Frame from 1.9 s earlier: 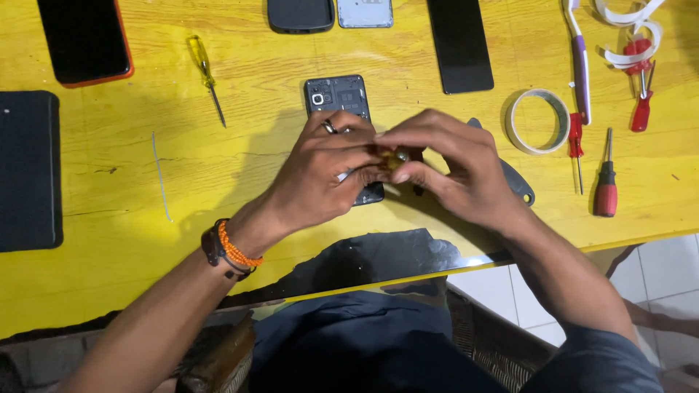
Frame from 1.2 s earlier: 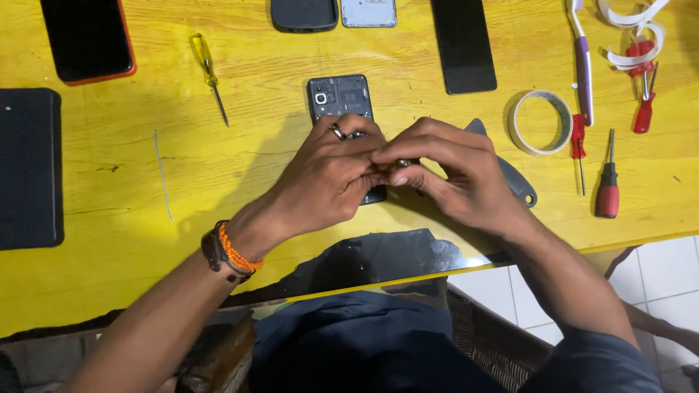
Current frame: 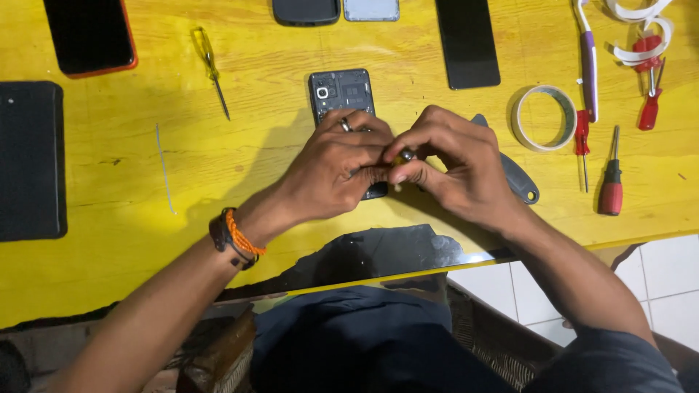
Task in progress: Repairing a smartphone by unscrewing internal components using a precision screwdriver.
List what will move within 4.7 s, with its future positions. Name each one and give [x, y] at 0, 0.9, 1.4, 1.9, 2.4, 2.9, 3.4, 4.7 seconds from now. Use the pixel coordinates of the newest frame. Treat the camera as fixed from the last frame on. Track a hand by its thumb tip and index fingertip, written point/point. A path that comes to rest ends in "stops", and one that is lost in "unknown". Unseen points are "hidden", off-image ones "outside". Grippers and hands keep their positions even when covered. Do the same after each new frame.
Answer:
yellow-handled precision screwdriver: [401, 158] [487, 81] [474, 82] [458, 108] [451, 114] [453, 115] [452, 117] [447, 127]
left hand: [388, 169]/[399, 179] [360, 126]/[381, 116] [352, 123]/[375, 116] [391, 151]/[392, 123] [396, 153]/[394, 147] [399, 156]/[392, 147] [398, 155]/[392, 147] [397, 154]/[390, 139]
right hand: [385, 175]/[390, 155] [504, 52]/[514, 48] [481, 60]/[489, 56] [488, 86]/[484, 71] [482, 95]/[478, 79] [486, 100]/[486, 82] [488, 101]/[487, 83] [471, 118]/[484, 103]

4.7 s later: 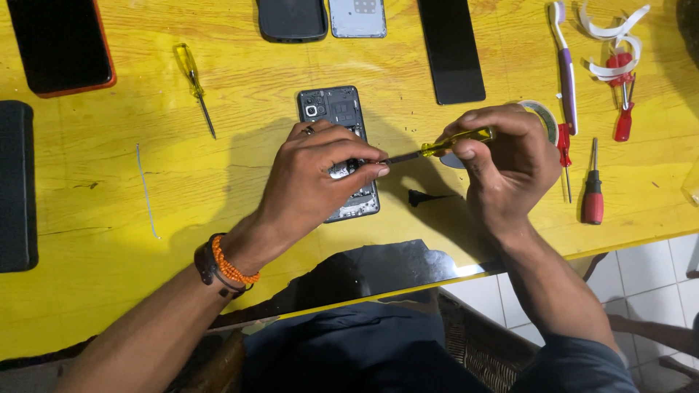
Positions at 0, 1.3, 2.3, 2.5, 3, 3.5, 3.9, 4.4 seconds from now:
yellow-handled precision screwdriver: [437, 147] [341, 174] [330, 188] [333, 189] [341, 186] [331, 195] [328, 197] [329, 190]
left hand: [388, 172]/[381, 158] [301, 122]/[317, 100] [288, 140]/[310, 143] [294, 161]/[307, 164] [337, 209]/[319, 193] [327, 207]/[337, 203] [326, 224]/[341, 204] [328, 212]/[327, 204]
right hand: [461, 140]/[472, 124] [333, 191]/[338, 163] [318, 199]/[333, 175] [323, 200]/[336, 177] [322, 207]/[350, 170] [332, 209]/[327, 171] [319, 220]/[320, 183] [320, 227]/[314, 184]

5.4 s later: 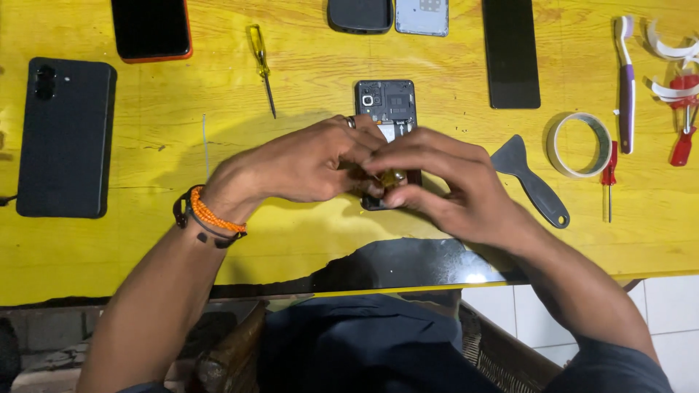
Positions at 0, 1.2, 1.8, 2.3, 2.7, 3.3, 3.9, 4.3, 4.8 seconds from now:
yellow-handled precision screwdriver: [391, 177] [395, 171] [540, 94] [511, 85] [516, 90] [494, 143] [492, 145] stops
left hand: [385, 194]/[377, 201] [389, 195]/[401, 194] [391, 127]/[399, 129] [389, 131]/[396, 135] [392, 132]/[398, 131] [425, 172]/[423, 156] [424, 171]/[423, 159] [422, 171]/[420, 162] [423, 171]/[419, 164]
right hand: [384, 207]/[372, 167] [381, 190]/[379, 160] [566, 87]/[564, 68] [533, 66]/[526, 57] [545, 64]/[531, 63] [540, 134]/[523, 118] [539, 137]/[520, 122] [533, 139]/[515, 125] [532, 139]/[515, 124]

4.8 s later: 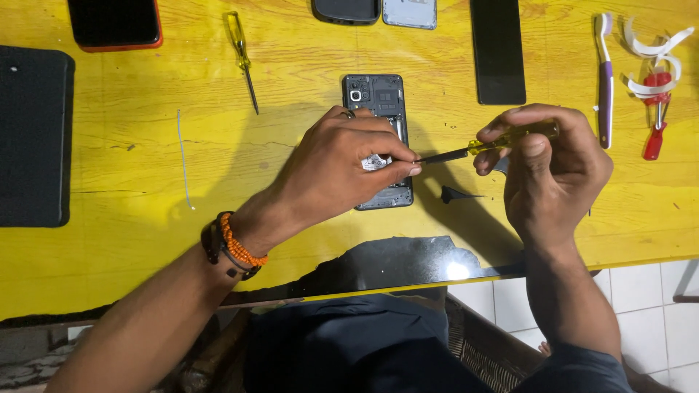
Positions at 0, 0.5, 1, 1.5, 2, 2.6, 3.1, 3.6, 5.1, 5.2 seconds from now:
yellow-handled precision screwdriver: [484, 147] [483, 149] [473, 157] [431, 182] [421, 185] [414, 189] [400, 201] [406, 195] [406, 199] [400, 200]
left hand: [418, 171]/[414, 163] [417, 173]/[413, 165] [412, 174]/[411, 164] [372, 157]/[388, 127] [369, 171]/[383, 135] [366, 169]/[381, 138] [363, 169]/[380, 142] [400, 223]/[396, 199] [396, 210]/[399, 210] [397, 236]/[400, 201]
right hand: [531, 139]/[510, 122] [525, 141]/[507, 125] [505, 158]/[498, 135] [447, 182]/[440, 163] [421, 184]/[419, 171] [409, 195]/[408, 176] [379, 225]/[395, 198] [372, 221]/[408, 190] [411, 206]/[402, 189] [397, 210]/[406, 187]

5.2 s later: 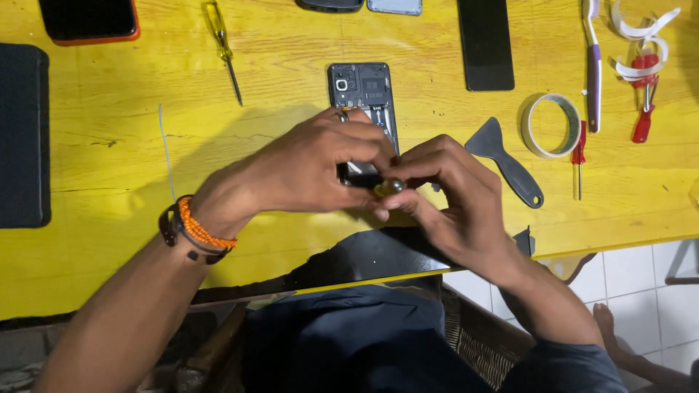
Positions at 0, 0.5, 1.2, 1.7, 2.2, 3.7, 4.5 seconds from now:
yellow-handled precision screwdriver: [388, 188] [392, 181] [404, 189] [404, 185] [402, 197] [489, 75] [473, 121]
left hand: [387, 225]/[389, 189] [398, 199]/[387, 181] [390, 194]/[395, 202] [391, 202]/[401, 193] [384, 198]/[398, 210] [327, 109]/[371, 102] [415, 160]/[407, 139]
right hand: [386, 198]/[393, 174] [383, 192]/[394, 169] [405, 199]/[391, 178] [408, 190]/[398, 177] [398, 211]/[387, 186] [510, 53]/[497, 49] [520, 107]/[502, 93]

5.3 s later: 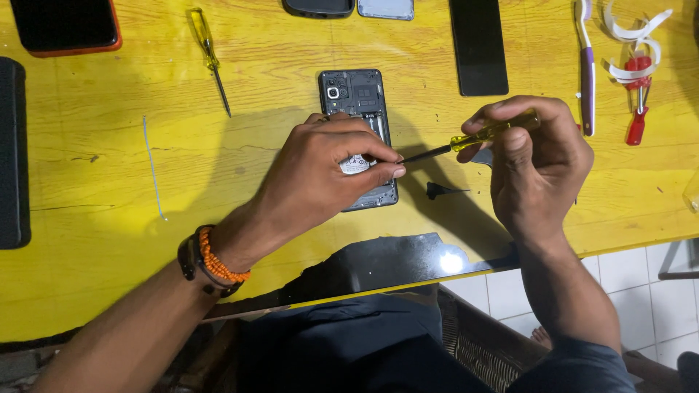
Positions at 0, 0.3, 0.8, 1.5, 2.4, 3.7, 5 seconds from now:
yellow-handled precision screwdriver: [464, 142] [461, 144] [460, 146] [460, 157] [454, 169] [421, 157] [352, 196]
left hand: [403, 176]/[398, 163] [402, 176]/[395, 168] [399, 177]/[394, 169] [398, 178]/[395, 167] [397, 178]/[394, 165] [341, 161]/[353, 91] [312, 208]/[314, 183]
right hand: [510, 131]/[497, 115] [504, 133]/[492, 117] [500, 137]/[491, 120] [496, 150]/[501, 134] [472, 172]/[492, 151] [436, 155]/[440, 131] [331, 229]/[351, 194]

